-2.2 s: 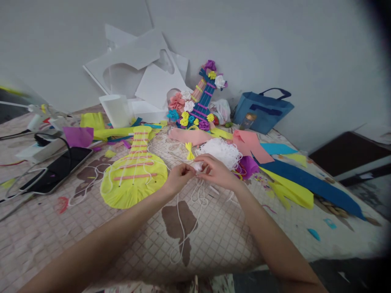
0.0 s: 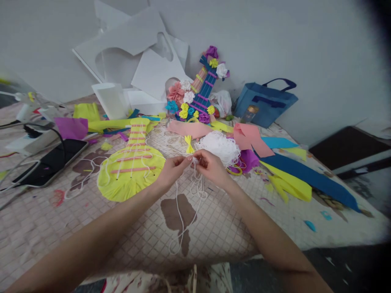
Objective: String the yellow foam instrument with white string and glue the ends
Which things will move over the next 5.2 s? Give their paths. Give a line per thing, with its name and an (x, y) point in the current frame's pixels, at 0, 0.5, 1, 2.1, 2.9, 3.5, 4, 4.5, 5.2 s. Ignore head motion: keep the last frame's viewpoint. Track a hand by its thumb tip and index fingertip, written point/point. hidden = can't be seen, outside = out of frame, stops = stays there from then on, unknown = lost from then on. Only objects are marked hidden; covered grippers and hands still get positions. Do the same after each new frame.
tangled bundle of white string: (217, 148) (217, 148) (217, 149) (209, 150) (214, 149) (214, 150) (205, 153) (208, 153) (211, 155)
left hand: (193, 159)/(192, 167) (192, 163)/(189, 164) (192, 161)/(187, 163) (187, 158)/(182, 161) (186, 155)/(183, 157) (187, 164)/(188, 165) (187, 163)/(186, 164) (187, 164)/(187, 165) (191, 169)/(192, 169)
right hand: (194, 166)/(193, 159) (196, 165)/(194, 161) (196, 166)/(195, 163) (214, 149)/(216, 148) (203, 159)/(203, 158) (203, 154)/(204, 155) (210, 150)/(212, 154) (228, 137)/(229, 145) (242, 135)/(241, 142)

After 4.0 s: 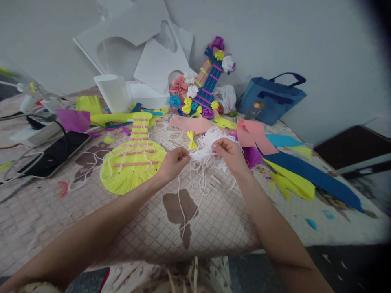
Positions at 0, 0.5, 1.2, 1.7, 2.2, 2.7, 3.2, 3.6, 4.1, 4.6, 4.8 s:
tangled bundle of white string: (208, 148) (211, 148) (215, 151) (216, 152) (214, 154) (212, 150) (212, 148) (207, 151) stops
left hand: (189, 158)/(188, 159) (190, 160)/(189, 160) (194, 164)/(194, 165) (195, 169)/(198, 171) (188, 163)/(192, 164) (188, 162)/(191, 164) (188, 162)/(192, 163) (188, 155)/(191, 154) (192, 162)/(190, 163) (179, 154)/(179, 153) (177, 153)/(177, 151)
right hand: (213, 146)/(215, 149) (232, 133)/(233, 141) (247, 131)/(245, 138) (255, 128)/(247, 135) (281, 126)/(274, 134) (207, 158)/(206, 157) (205, 159)/(203, 159) (208, 149)/(208, 153) (203, 152)/(203, 153) (267, 128)/(268, 132) (301, 130)/(304, 135)

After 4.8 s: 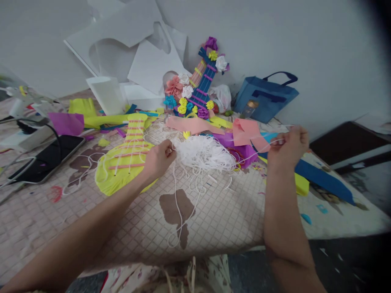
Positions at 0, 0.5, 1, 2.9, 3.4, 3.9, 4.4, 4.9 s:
tangled bundle of white string: (203, 152) (201, 152) (203, 152) (207, 157) (209, 154) (219, 157) (224, 153) (222, 151)
left hand: (173, 153)/(173, 152) (165, 145)/(164, 144) (160, 143)/(159, 145) (218, 114)/(216, 103) unknown
right hand: (293, 127)/(296, 133) (308, 132)/(311, 132) (373, 78)/(387, 75) (233, 92)/(235, 92) (259, 88)/(264, 96) (200, 120)/(208, 122) (233, 120)/(231, 127) (224, 125)/(228, 131)

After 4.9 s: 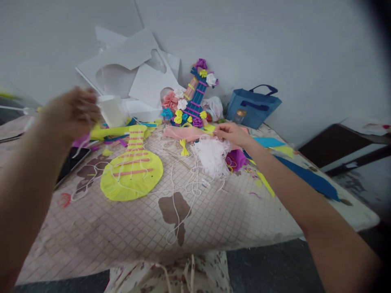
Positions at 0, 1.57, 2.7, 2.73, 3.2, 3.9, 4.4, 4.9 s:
tangled bundle of white string: (212, 155) (207, 163) (207, 157) (207, 157) (204, 164) (207, 158) stops
left hand: (111, 106)/(111, 103) (186, 137)/(185, 140) (100, 94)/(92, 96) (100, 94)/(92, 96) (165, 126)/(159, 133) (93, 99)/(101, 109) (155, 52)/(165, 71) (153, 75)/(161, 79)
right hand: (214, 133)/(217, 138) (191, 139)/(192, 143) (215, 140)/(212, 141) (215, 138)/(212, 139) (165, 137)/(163, 125) (268, 91)/(266, 99) (174, 71)/(167, 75) (168, 77)/(165, 89)

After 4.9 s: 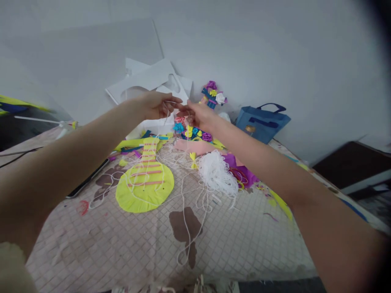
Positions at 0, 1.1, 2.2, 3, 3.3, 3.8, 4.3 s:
left hand: (172, 97)/(179, 101) (188, 116)/(183, 119) unknown
right hand: (185, 99)/(183, 109) (190, 113)/(194, 111) (242, 89)/(240, 90) (185, 127)/(186, 127) (189, 129)/(190, 128) (231, 150)/(230, 153) (228, 157)/(226, 159)

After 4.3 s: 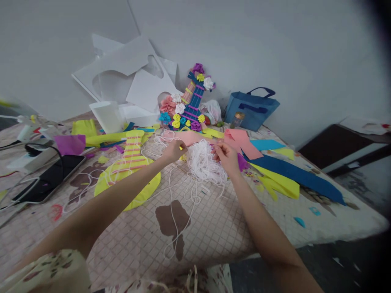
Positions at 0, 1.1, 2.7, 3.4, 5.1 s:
tangled bundle of white string: (205, 162) (203, 167) (198, 166) (197, 167) (196, 168)
left hand: (187, 150)/(186, 151) (189, 161)/(193, 156) (184, 137)/(184, 144) (168, 140)/(164, 145) (197, 143)/(191, 151)
right hand: (216, 146)/(214, 148) (201, 157)/(201, 159) unknown

